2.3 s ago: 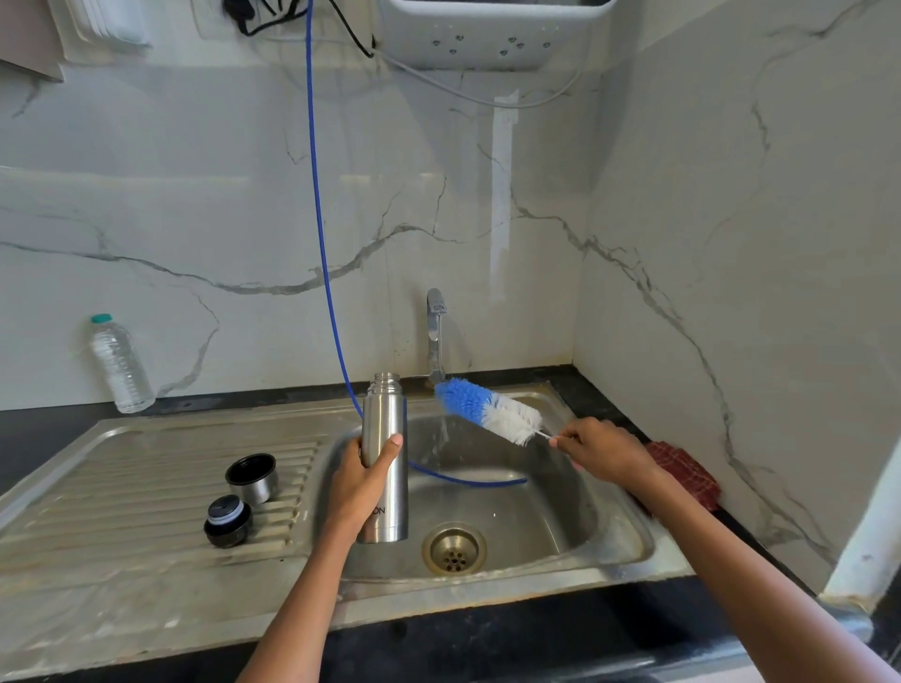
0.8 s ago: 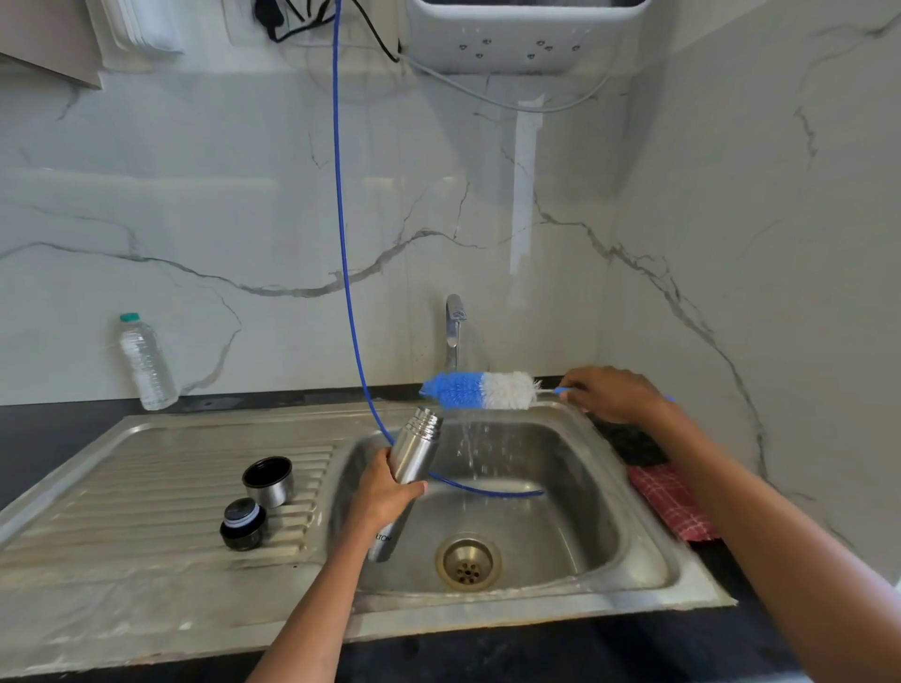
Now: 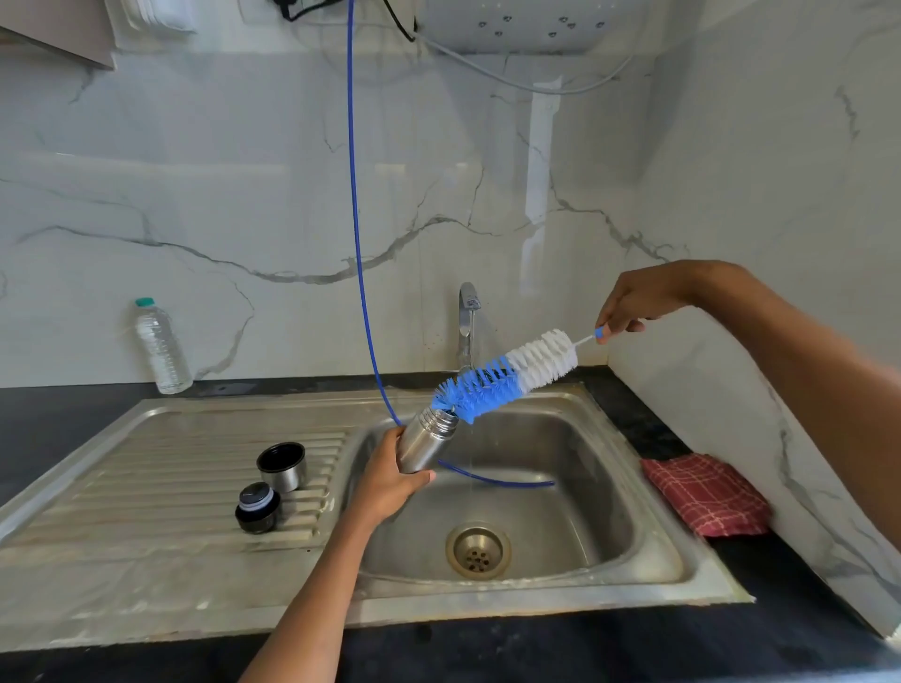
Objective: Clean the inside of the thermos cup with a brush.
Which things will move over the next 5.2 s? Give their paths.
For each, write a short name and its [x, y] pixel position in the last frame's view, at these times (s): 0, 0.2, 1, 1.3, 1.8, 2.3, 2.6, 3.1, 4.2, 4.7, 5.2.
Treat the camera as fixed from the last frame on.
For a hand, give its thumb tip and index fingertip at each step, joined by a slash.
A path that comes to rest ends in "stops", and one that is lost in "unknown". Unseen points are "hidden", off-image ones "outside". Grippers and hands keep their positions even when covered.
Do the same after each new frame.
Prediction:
stainless steel thermos: [410, 462] [412, 463] [416, 469] [416, 473] [423, 474] [427, 475] [432, 476] [436, 471] [435, 486] [437, 482] [429, 476]
blue and white bottle brush: [549, 356] [549, 355] [529, 339] [523, 349] [497, 394] [481, 416] [483, 417] [486, 411] [502, 433] [504, 428] [495, 422]
left hand: [434, 478]/[412, 433] [437, 476]/[417, 431] [439, 488]/[422, 438] [441, 491]/[424, 440] [449, 492]/[433, 440] [454, 494]/[436, 438] [458, 493]/[437, 438] [464, 489]/[439, 433] [457, 506]/[449, 449] [463, 500]/[449, 446] [461, 495]/[445, 440]
right hand: [598, 336]/[601, 341] [604, 334]/[611, 342] [559, 310]/[551, 304] [546, 324]/[538, 320] [520, 372]/[511, 372] [499, 410]/[498, 408] [523, 382]/[512, 380] [522, 377]/[514, 373] [516, 430]/[520, 417] [526, 413]/[512, 403] [516, 412]/[519, 400]

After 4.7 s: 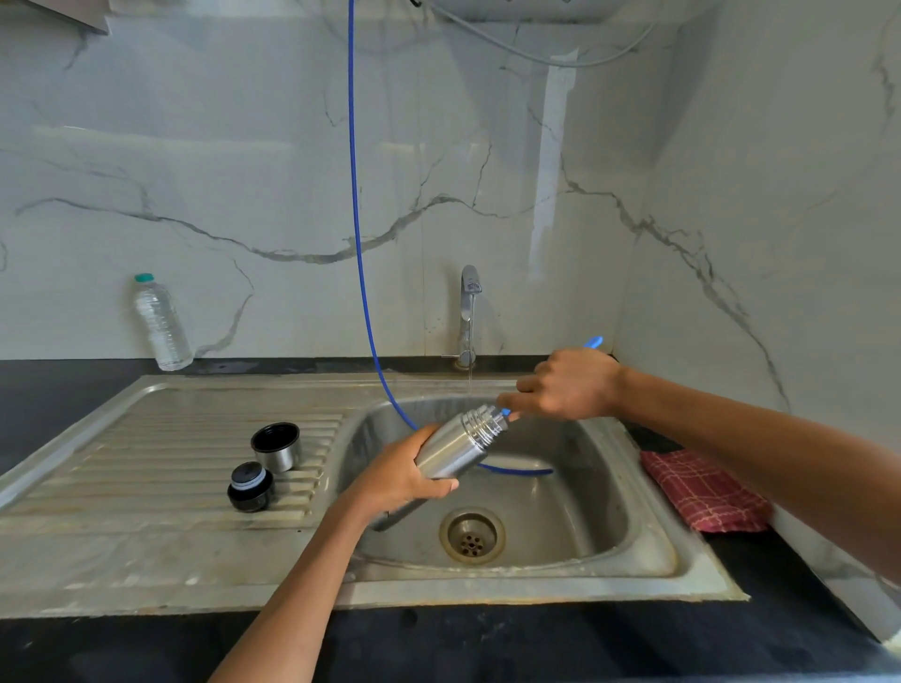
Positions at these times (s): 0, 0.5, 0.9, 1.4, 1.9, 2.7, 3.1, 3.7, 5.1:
stainless steel thermos: [431, 468] [422, 461] [417, 464] [416, 458] [431, 460] [438, 433] [419, 410] [405, 402] [379, 401]
blue and white bottle brush: [500, 415] [490, 409] [487, 417] [491, 423] [507, 421] [520, 405] [503, 402] [490, 399] [482, 386]
left hand: [455, 486]/[444, 432] [454, 481]/[440, 425] [444, 484]/[432, 429] [440, 482]/[430, 422] [460, 481]/[447, 420] [467, 454]/[458, 397] [438, 443]/[434, 387] [423, 436]/[426, 377] [401, 429]/[405, 369]
right hand: [523, 401]/[509, 390] [512, 400]/[517, 387] [517, 395]/[514, 384] [513, 407]/[520, 408] [532, 400]/[548, 417] [547, 400]/[556, 400] [522, 387]/[527, 407] [513, 395]/[517, 419] [526, 380]/[526, 371]

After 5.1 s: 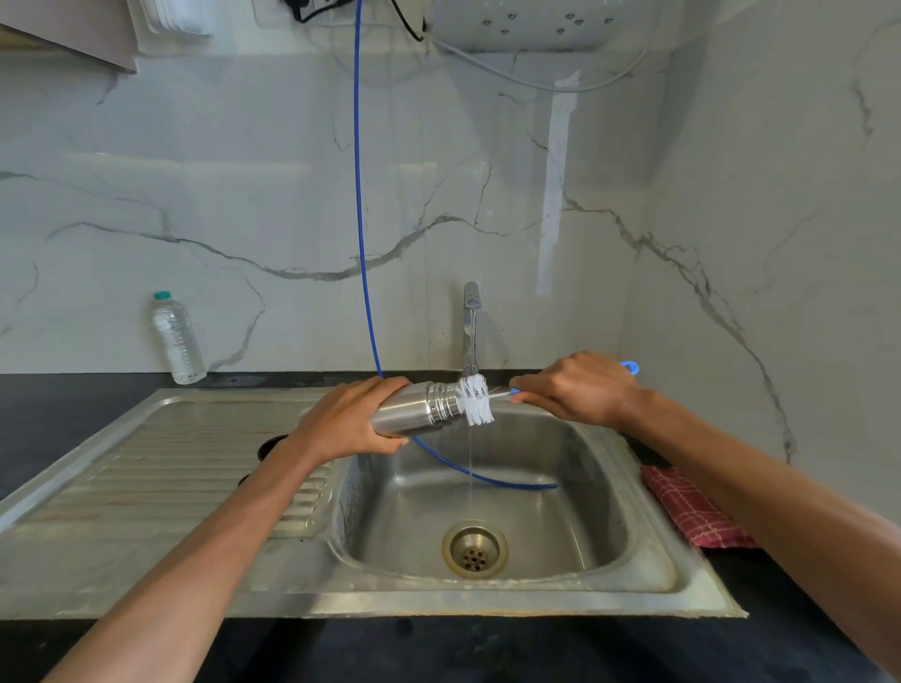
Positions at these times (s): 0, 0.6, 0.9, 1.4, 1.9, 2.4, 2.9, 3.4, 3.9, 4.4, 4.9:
stainless steel thermos: [380, 413] [374, 414] [369, 428] [372, 407] [385, 417] [359, 425] [364, 419] [375, 408] [369, 407] [350, 405] [351, 419]
blue and white bottle brush: [480, 399] [480, 397] [475, 409] [467, 402] [473, 402] [466, 409] [453, 404] [461, 399] [462, 413] [448, 418] [457, 409]
left hand: [402, 441]/[406, 382] [401, 443]/[406, 383] [397, 455]/[402, 394] [398, 439]/[403, 382] [407, 445]/[414, 385] [386, 455]/[393, 392] [395, 448]/[402, 387] [397, 437]/[406, 378] [386, 441]/[398, 382] [364, 439]/[378, 377] [377, 449]/[383, 389]
right hand: [521, 393]/[524, 384] [517, 392]/[530, 381] [511, 402]/[536, 395] [497, 393]/[507, 411] [491, 404]/[508, 415] [503, 406]/[521, 407] [507, 396]/[507, 387] [510, 402]/[523, 403] [501, 414]/[501, 431] [500, 420]/[501, 437] [508, 410]/[516, 397]

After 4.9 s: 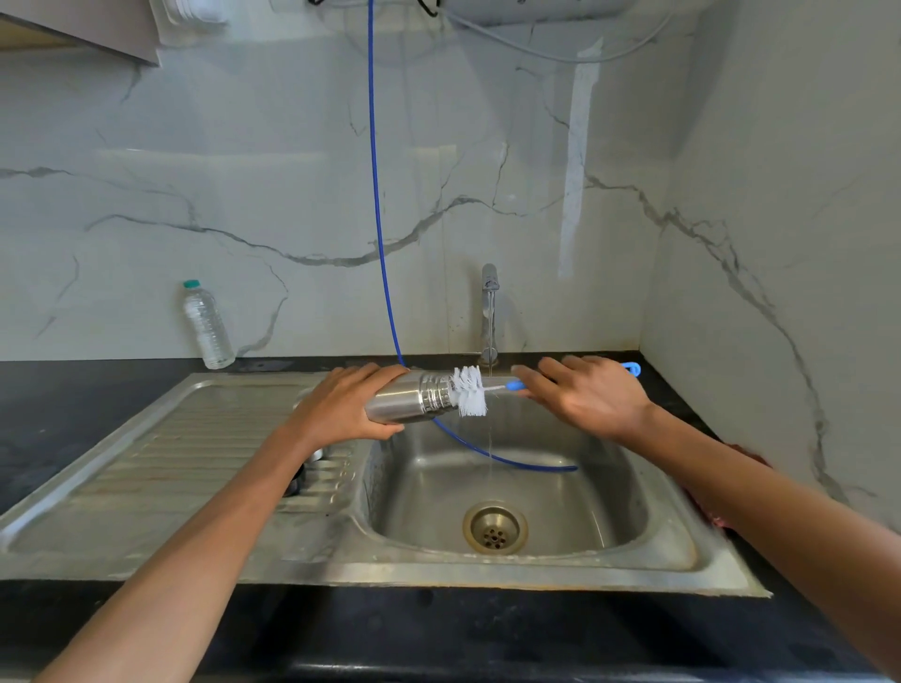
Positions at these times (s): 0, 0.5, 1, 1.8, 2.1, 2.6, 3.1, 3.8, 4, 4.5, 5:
stainless steel thermos: [372, 400] [370, 396] [376, 381] [396, 389] [387, 392] [370, 389] [360, 377] [345, 376] [342, 381] [352, 377] [354, 374]
blue and white bottle brush: [476, 390] [480, 374] [478, 394] [486, 393] [475, 382] [489, 381] [502, 394] [490, 385] [483, 374] [498, 382] [511, 389]
left hand: [397, 429]/[403, 371] [400, 425]/[407, 368] [396, 410]/[405, 353] [415, 420]/[425, 361] [410, 421]/[419, 360] [394, 418]/[402, 358] [376, 411]/[391, 353] [364, 409]/[377, 352] [366, 410]/[376, 353] [374, 408]/[388, 352] [370, 407]/[388, 350]
right hand: [527, 391]/[535, 378] [539, 365]/[543, 350] [504, 385]/[511, 413] [498, 386]/[507, 390] [507, 384]/[520, 375] [528, 387]/[531, 380] [531, 396]/[530, 420] [536, 388]/[536, 396] [544, 379]/[545, 371] [549, 387]/[547, 387] [535, 391]/[544, 417]

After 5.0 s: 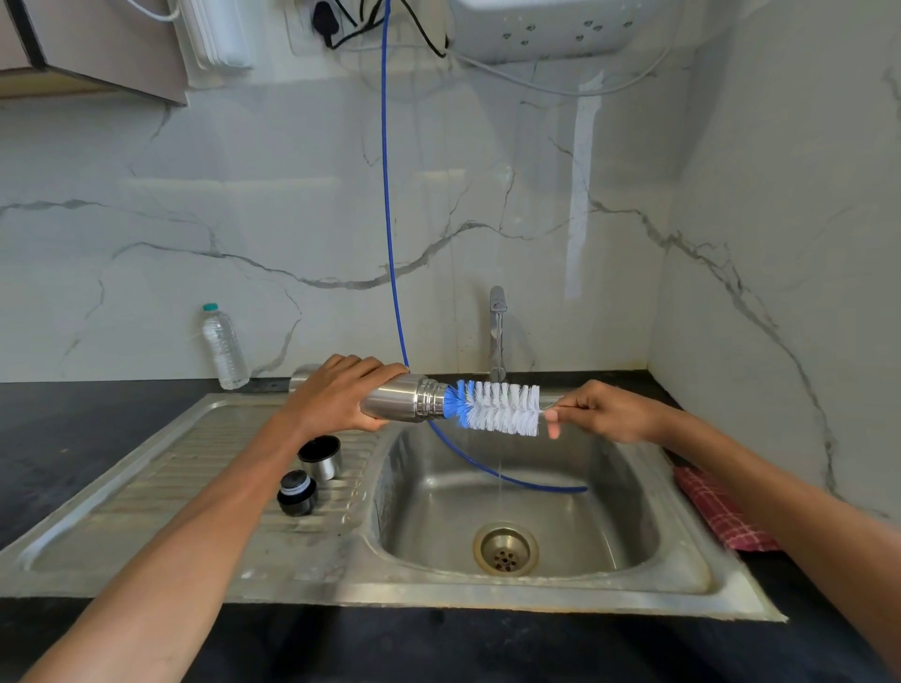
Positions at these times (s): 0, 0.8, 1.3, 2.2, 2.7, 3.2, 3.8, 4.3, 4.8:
stainless steel thermos: [366, 394] [330, 409] [305, 390] [269, 399] [256, 413] [217, 401] [298, 401] [438, 415] [491, 424]
blue and white bottle brush: [520, 410] [482, 391] [464, 405] [431, 413] [416, 402] [449, 414] [484, 428] [571, 432] [594, 393]
left hand: [382, 427]/[399, 372] [354, 437]/[366, 379] [319, 431]/[334, 368] [283, 439]/[299, 379] [288, 436]/[298, 379] [233, 445]/[241, 378] [331, 423]/[321, 367] [465, 396]/[439, 386] [516, 394]/[496, 398]
right hand: [542, 412]/[552, 437] [557, 385]/[558, 378] [527, 411]/[525, 435] [498, 423]/[499, 447] [478, 414]/[487, 402] [511, 421]/[509, 441] [533, 441]/[538, 456] [624, 458]/[635, 473] [639, 439]/[630, 448]

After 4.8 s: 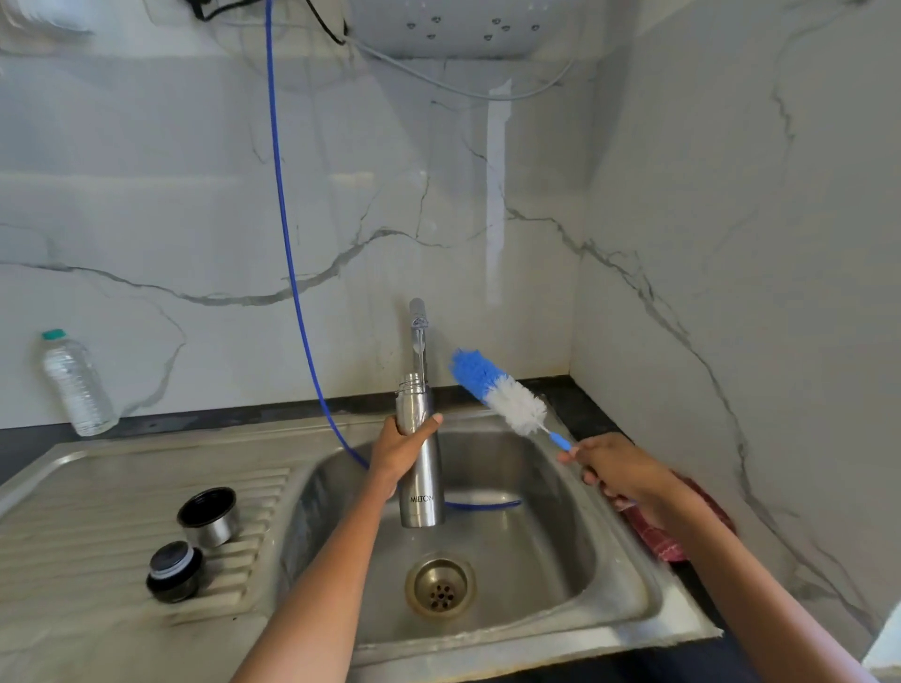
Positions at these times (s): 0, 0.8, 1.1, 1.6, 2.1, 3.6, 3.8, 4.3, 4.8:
stainless steel thermos: [418, 451] [418, 448] [399, 435] [387, 435] [346, 444] [376, 437] [373, 439] [384, 437] [383, 444]
blue and white bottle brush: [524, 411] [477, 429] [473, 448] [451, 451] [412, 458] [435, 466] [471, 466] [468, 450] [460, 458]
left hand: [443, 416]/[422, 420] [418, 409]/[406, 421] [396, 407]/[378, 412] [380, 417]/[369, 424] [349, 419]/[321, 435] [364, 429]/[352, 437] [355, 426]/[338, 439] [361, 419]/[351, 431] [360, 425]/[349, 439]
right hand: [571, 456]/[563, 467] [526, 481]/[513, 481] [515, 495]/[502, 501] [498, 501]/[481, 493] [466, 513]/[447, 496] [497, 525]/[475, 499] [525, 518]/[506, 488] [512, 500]/[496, 480] [499, 507]/[484, 484]

